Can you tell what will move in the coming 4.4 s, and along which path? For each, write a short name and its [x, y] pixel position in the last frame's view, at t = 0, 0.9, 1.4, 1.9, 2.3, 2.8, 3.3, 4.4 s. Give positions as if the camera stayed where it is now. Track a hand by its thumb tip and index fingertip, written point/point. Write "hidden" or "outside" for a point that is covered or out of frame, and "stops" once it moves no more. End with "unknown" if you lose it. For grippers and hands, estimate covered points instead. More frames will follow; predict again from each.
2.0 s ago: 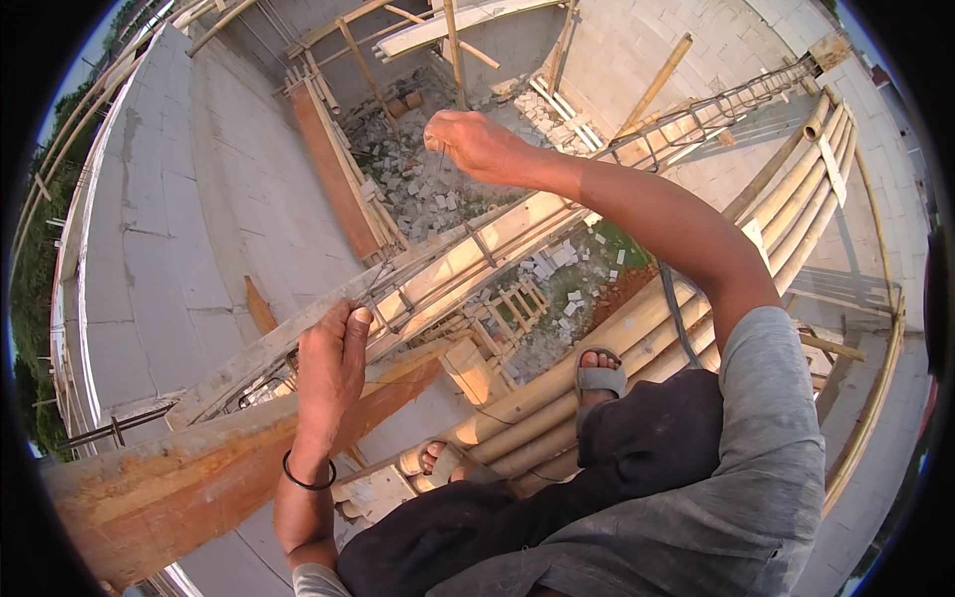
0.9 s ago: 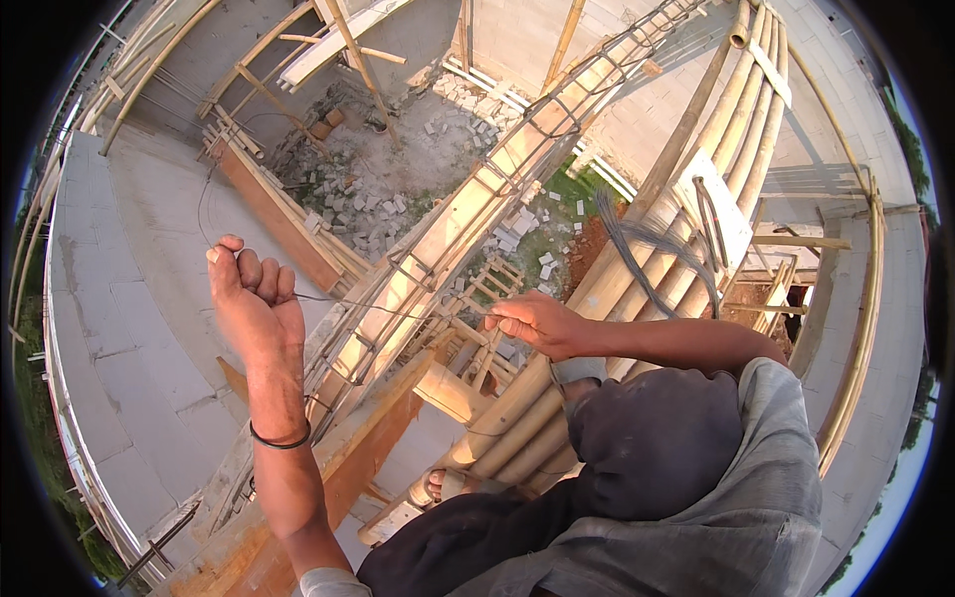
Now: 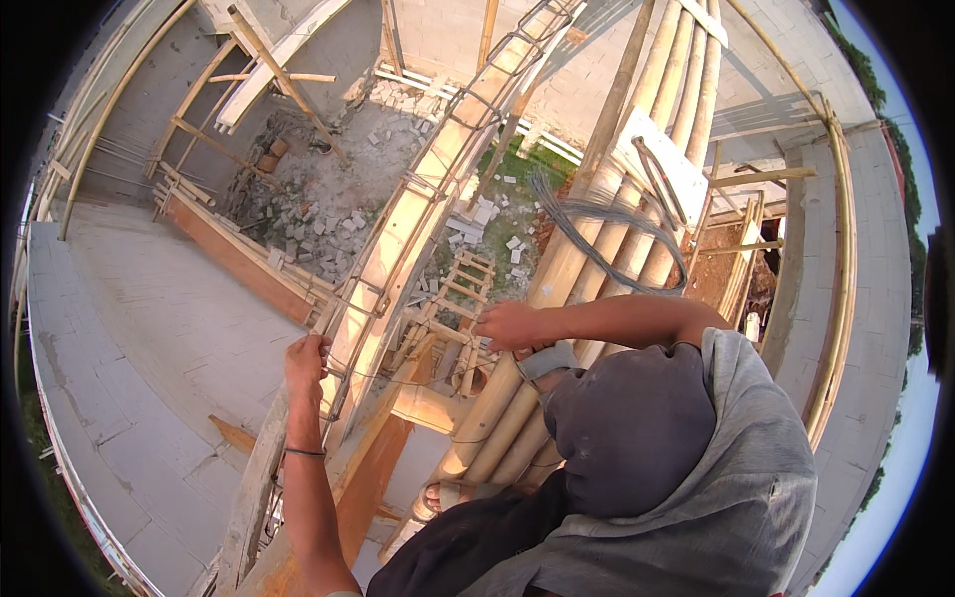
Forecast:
twisted length of thin tie wire: [397, 382] [350, 290] [442, 193] [442, 193] [442, 193] hidden hidden hidden
long thin tie wire strands: hidden hidden [678, 278] [688, 282] [786, 264] outside [202, 374] [184, 367]
left hand: [312, 335]/[326, 345] [322, 346]/[305, 370] [561, 271]/[567, 236] [595, 262]/[598, 234] [595, 260]/[595, 238] [447, 121]/[428, 75] [84, 388]/[100, 369] [89, 498]/[111, 482]
right hand: [494, 351]/[481, 334] [726, 255]/[742, 253] [714, 279]/[706, 285] [795, 328]/[790, 336] [906, 258]/[898, 264] [508, 28]/[515, 8] [251, 347]/[229, 335] [271, 229]/[257, 226]

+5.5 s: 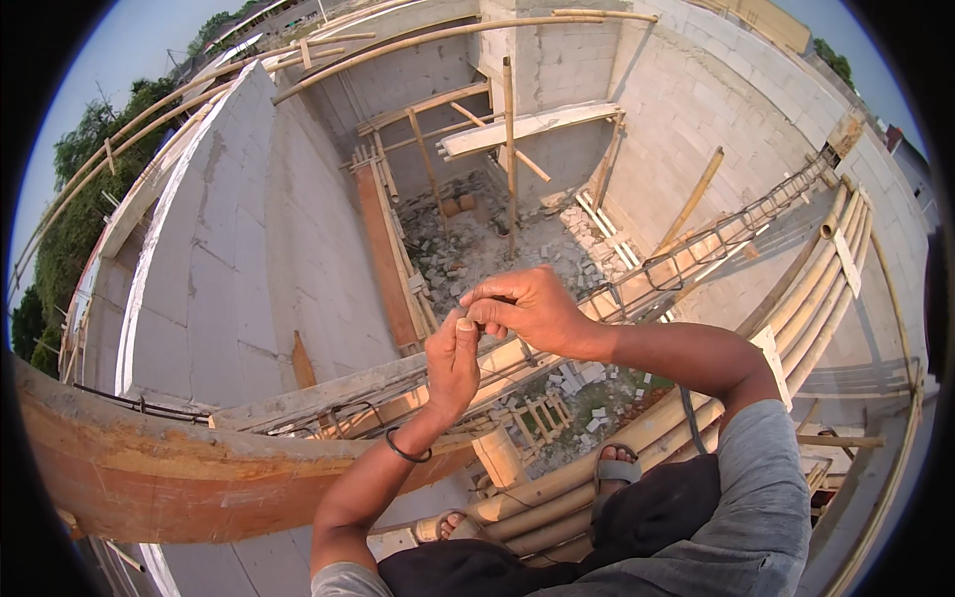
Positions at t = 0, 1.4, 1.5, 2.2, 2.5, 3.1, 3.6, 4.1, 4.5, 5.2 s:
long thin tie wire strands: [469, 313] [472, 318] [472, 318] [471, 317] [470, 316] [468, 311] [471, 311] [467, 319] [475, 315] [485, 325]
left hand: [463, 314]/[480, 332] [460, 322]/[470, 343] [461, 323]/[472, 343] [464, 318]/[477, 344] [460, 318]/[475, 340] [460, 315]/[470, 321] [474, 316]/[477, 326] [463, 323]/[464, 340] [471, 325]/[473, 327] [475, 330]/[476, 332]
right hand: [474, 310]/[469, 310] [478, 308]/[484, 309] [479, 307]/[484, 309] [477, 313]/[483, 316] [475, 311]/[481, 312] [476, 304]/[488, 308] [479, 302]/[489, 295] [485, 323]/[484, 316] [490, 323]/[492, 310] [504, 323]/[497, 315]

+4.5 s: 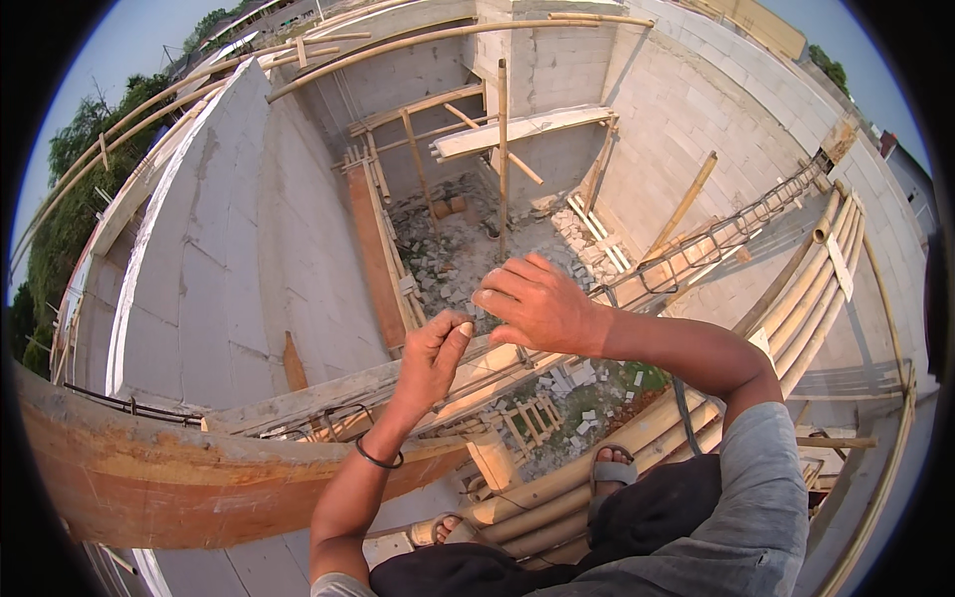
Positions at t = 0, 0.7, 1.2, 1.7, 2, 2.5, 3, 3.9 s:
long thin tie wire strands: [475, 316] [484, 327] [488, 335] [488, 318] [491, 314] [496, 315] [491, 341] [497, 326]
left hand: [470, 326]/[472, 328] [474, 332]/[474, 333] [477, 345]/[480, 332] [466, 336]/[462, 331] [482, 320]/[471, 320] [470, 335]/[459, 330] [468, 345]/[462, 341] [464, 340]/[453, 339]
right hand: [490, 325]/[492, 311] [504, 325]/[497, 316] [497, 334]/[516, 327] [511, 319]/[524, 312] [508, 310]/[510, 293] [529, 313]/[526, 299] [528, 348]/[530, 338] [543, 314]/[538, 307]

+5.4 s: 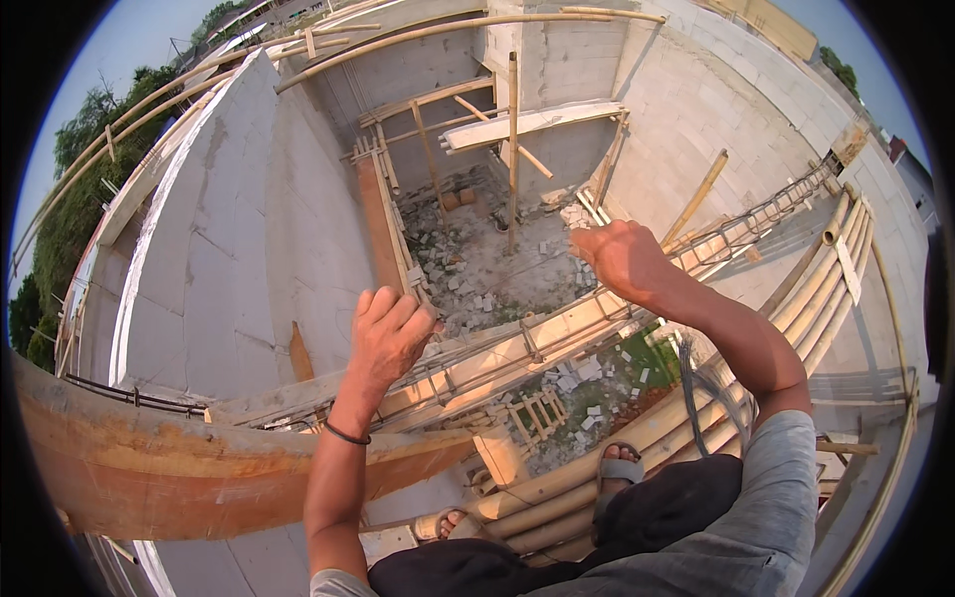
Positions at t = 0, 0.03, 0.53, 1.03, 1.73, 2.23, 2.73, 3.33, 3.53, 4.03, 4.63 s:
long thin tie wire strands: [515, 272] [512, 286] [507, 278] [509, 325] [520, 298] [532, 267] [565, 137] [551, 203] [541, 272] [544, 262] [540, 195]
left hand: [433, 316]/[417, 317] [432, 315]/[415, 316] [395, 272]/[375, 281] [398, 260]/[371, 272] [410, 295]/[382, 304] [417, 264]/[376, 269] [418, 191]/[372, 199] [388, 218]/[352, 216] [382, 217]/[348, 213] [370, 228]/[341, 226] [335, 216]/[308, 216]
right hand: [573, 264]/[578, 263] [575, 273]/[578, 271] [593, 261]/[588, 246] [590, 352]/[592, 346] [626, 293]/[618, 293] [639, 263]/[642, 262] [721, 123]/[715, 127] [685, 219]/[688, 231] [683, 306]/[685, 308] [694, 283]/[694, 281] [728, 215]/[730, 229]

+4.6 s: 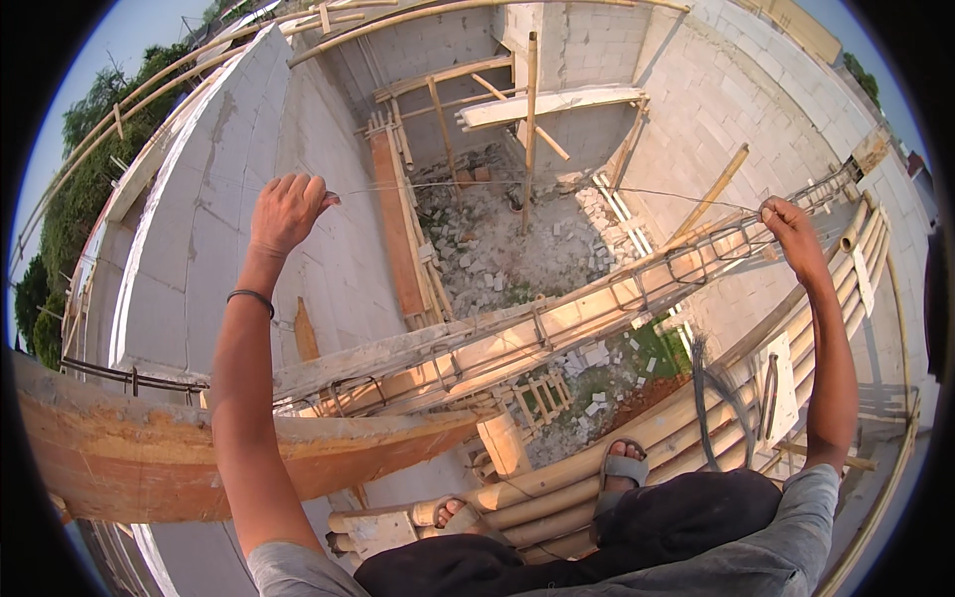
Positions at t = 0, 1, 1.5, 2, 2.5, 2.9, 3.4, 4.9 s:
long thin tie wire strands: [560, 182] [553, 192] [541, 268] [592, 239] [592, 234] [598, 260] [598, 263] [661, 267]
left hand: [340, 197]/[312, 196] [312, 212]/[289, 213] [310, 201]/[282, 206] [465, 218]/[432, 223] [464, 219]/[430, 232] [445, 238]/[415, 244] [407, 233]/[381, 251] [412, 237]/[389, 257]
right hand: [754, 218]/[755, 232] [758, 230]/[757, 245] [710, 347]/[702, 331] [640, 260]/[645, 238] [659, 249]/[660, 242] [672, 269]/[671, 269] [684, 274]/[686, 281] [691, 267]/[693, 271]

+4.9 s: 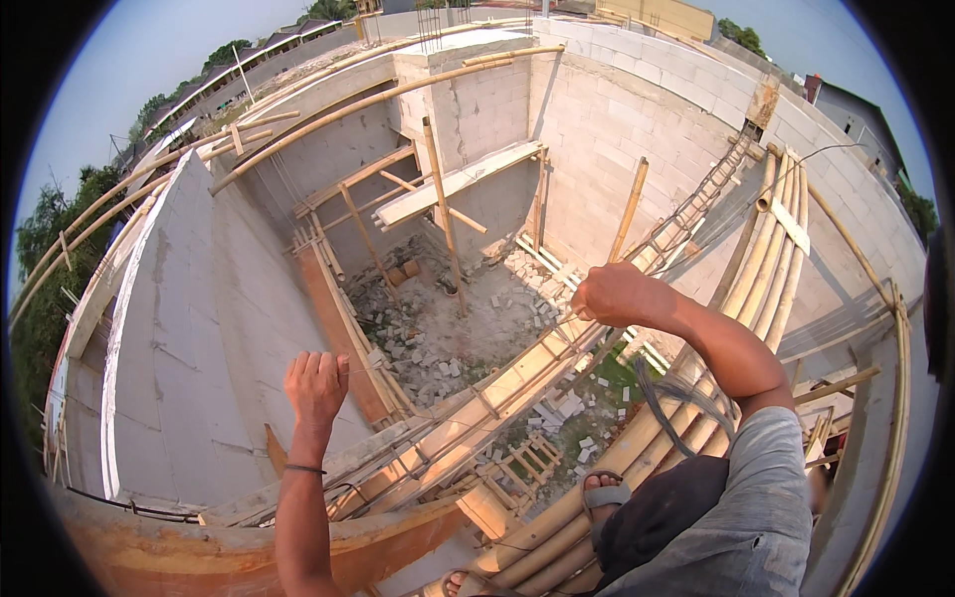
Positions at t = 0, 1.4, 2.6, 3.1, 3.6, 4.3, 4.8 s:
long thin tie wire strands: [560, 316] [591, 339] hidden hidden hidden hidden hidden
thin tie wire strands: hidden hidden [711, 485] [723, 482] [729, 484] [819, 483] [575, 117]
left hand: [343, 354]/[329, 375] [498, 325]/[494, 287] [657, 410]/[649, 403] [651, 427]/[656, 411] [651, 426]/[657, 407] [649, 426]/[660, 405] [441, 216]/[461, 236]
right hand: [590, 305]/[594, 308] [496, 348]/[495, 340] [721, 487]/[721, 488] [728, 488]/[726, 491] [759, 500]/[757, 499] unknown

